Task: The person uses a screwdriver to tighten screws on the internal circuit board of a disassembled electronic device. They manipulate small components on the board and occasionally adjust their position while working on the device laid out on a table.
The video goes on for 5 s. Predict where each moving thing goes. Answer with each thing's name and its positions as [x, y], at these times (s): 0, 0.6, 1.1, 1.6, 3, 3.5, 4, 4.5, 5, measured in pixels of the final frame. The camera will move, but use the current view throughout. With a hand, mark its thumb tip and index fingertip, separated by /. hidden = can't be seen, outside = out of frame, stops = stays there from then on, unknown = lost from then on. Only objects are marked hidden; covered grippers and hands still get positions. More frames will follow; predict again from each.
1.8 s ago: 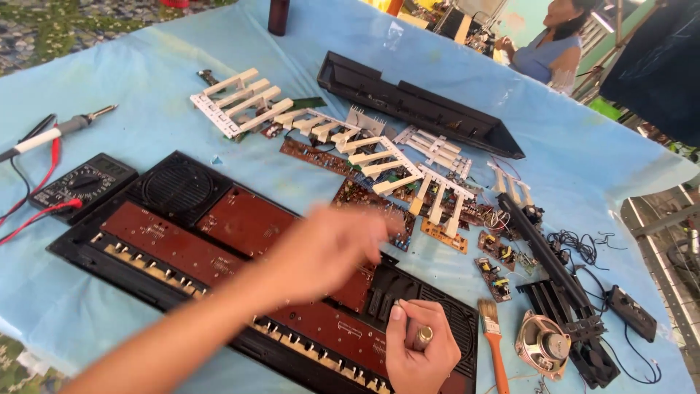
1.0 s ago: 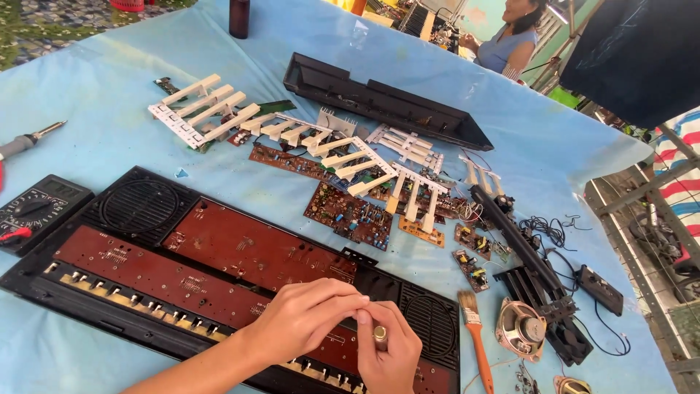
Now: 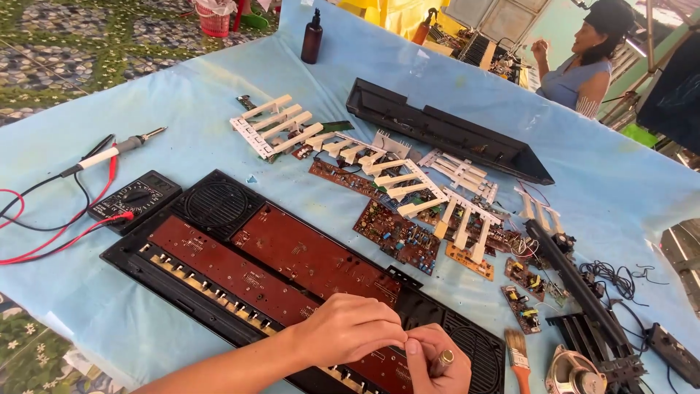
clear-handled screwdriver with brass cap: [442, 363] [438, 364] [437, 364] [434, 366] [435, 364] [442, 368] [444, 362] [461, 373] [458, 376]
left hand: [401, 339]/[402, 337] [398, 338]/[402, 335] [397, 340]/[401, 334] [396, 339]/[399, 333] [397, 343]/[412, 337] [394, 337]/[407, 339] [395, 340]/[412, 337] [406, 384]/[428, 327] [408, 390]/[434, 331]
right hand: [410, 336]/[400, 343] [412, 334]/[404, 339] [413, 336]/[405, 339] [408, 338]/[400, 340] [406, 342]/[394, 348] [415, 343]/[401, 357] [412, 342]/[402, 348] [433, 339]/[425, 338] [434, 341]/[426, 343]

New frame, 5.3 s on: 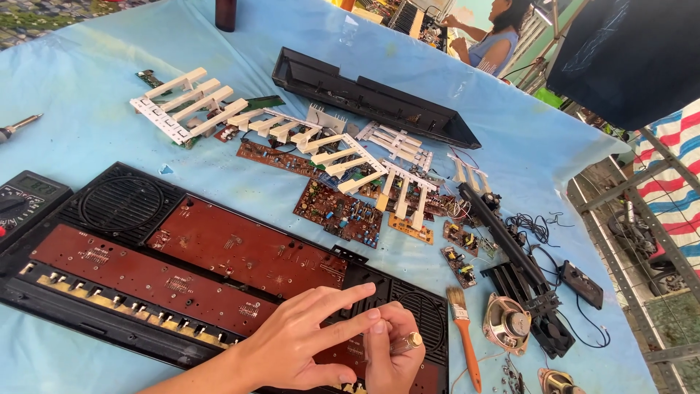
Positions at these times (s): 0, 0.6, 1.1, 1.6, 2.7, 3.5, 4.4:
clear-handled screwdriver with brass cap: [401, 345] [399, 344] [397, 341] [390, 343] [381, 351] [399, 362] [383, 320]
left hand: [352, 373]/[376, 312] [355, 368]/[373, 313] [348, 362]/[366, 312] [348, 341]/[360, 322] [342, 330]/[354, 315] [334, 296]/[331, 277] [321, 275]/[313, 228]
right hand: [379, 318]/[370, 320] [376, 317]/[368, 320] [372, 317]/[365, 321] [365, 320]/[355, 325] [356, 322]/[341, 330] [420, 335]/[381, 320] [386, 324]/[378, 305]

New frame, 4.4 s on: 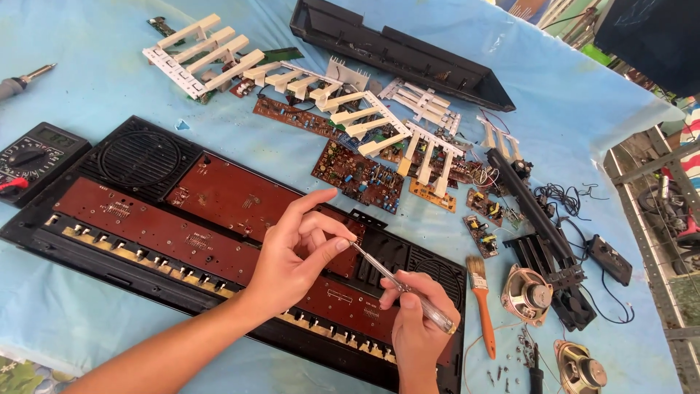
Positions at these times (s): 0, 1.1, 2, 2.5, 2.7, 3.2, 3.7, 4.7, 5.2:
clear-handled screwdriver with brass cap: [405, 289] [390, 290] [390, 287] [391, 285] [393, 286] [395, 287] [398, 289] [385, 290] [509, 369]
left hand: [342, 241]/[335, 193] [338, 245]/[341, 217] [334, 244]/[339, 212] [336, 245]/[341, 211] [337, 249]/[342, 218] [336, 249]/[343, 225] [343, 256]/[347, 229] [358, 275]/[365, 220] [355, 281]/[318, 287]
right hand: [408, 293]/[399, 273] [385, 291]/[379, 280] [389, 288]/[382, 275] [393, 289]/[384, 275] [394, 288]/[385, 275] [399, 290]/[387, 276] [406, 290]/[388, 277] [378, 279]/[377, 274] [497, 374]/[495, 385]

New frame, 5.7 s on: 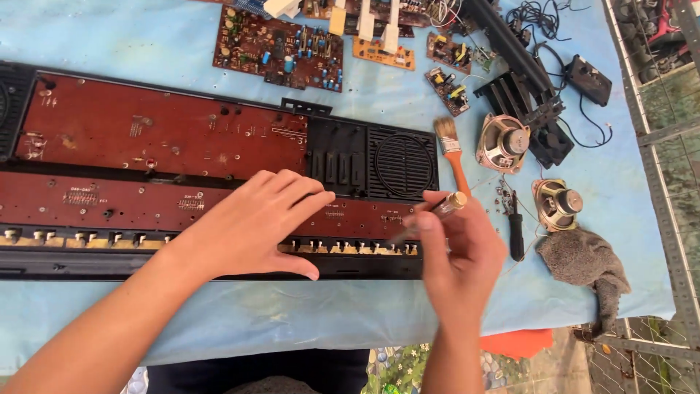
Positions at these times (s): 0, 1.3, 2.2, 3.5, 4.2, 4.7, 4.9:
clear-handled screwdriver with brass cap: [430, 217] [363, 224] [366, 232] [373, 224] [368, 225] [363, 223] [363, 215]
left hand: [321, 276]/[326, 196] [317, 273]/[315, 204] stops
right hand: [423, 214]/[422, 211] [347, 218]/[359, 214] [349, 222]/[364, 227] [361, 227]/[372, 219] [357, 228]/[367, 220] [351, 225]/[352, 217] [345, 213]/[351, 212]

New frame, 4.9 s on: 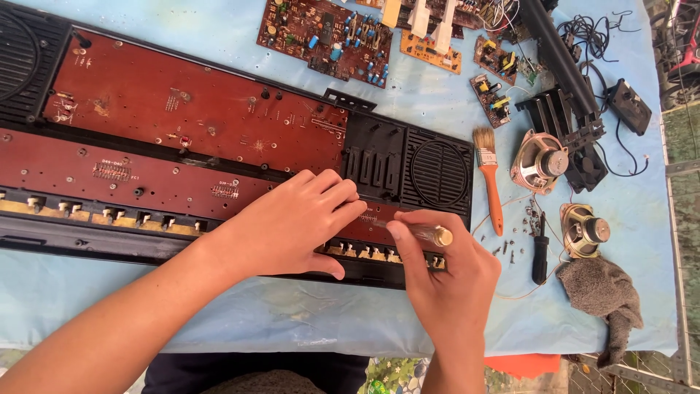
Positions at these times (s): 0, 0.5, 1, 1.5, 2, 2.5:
clear-handled screwdriver with brass cap: [416, 231] [399, 225] [397, 224] [395, 221] [392, 227] [389, 227]
left hand: [343, 276]/[353, 207] [339, 276]/[354, 209] [340, 275]/[352, 209] [339, 275]/[353, 209] [340, 276]/[354, 209] [318, 264]/[325, 190]
right hand: [397, 226]/[403, 226] [380, 218]/[392, 220] [371, 215]/[386, 218] [372, 214]/[388, 216] [367, 221]/[376, 223] [367, 221]/[371, 223]

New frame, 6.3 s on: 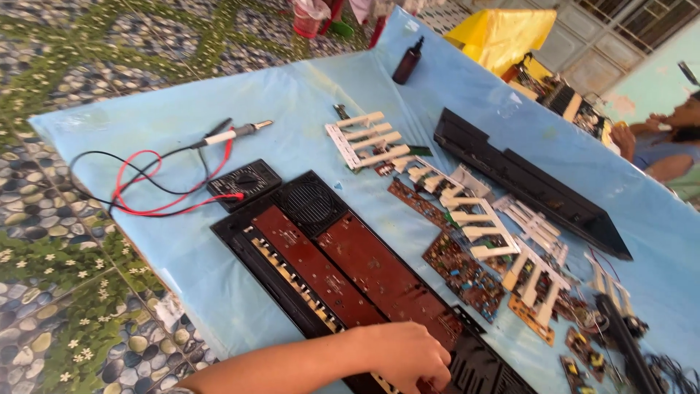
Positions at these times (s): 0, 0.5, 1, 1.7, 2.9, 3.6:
clear-handled screwdriver with brass cap: hidden outside outside [491, 393] hidden outside
left hand: outside/[426, 388] outside/[433, 382] outside/[433, 389] outside/[442, 387] [443, 370]/[433, 365] [443, 372]/[428, 367]

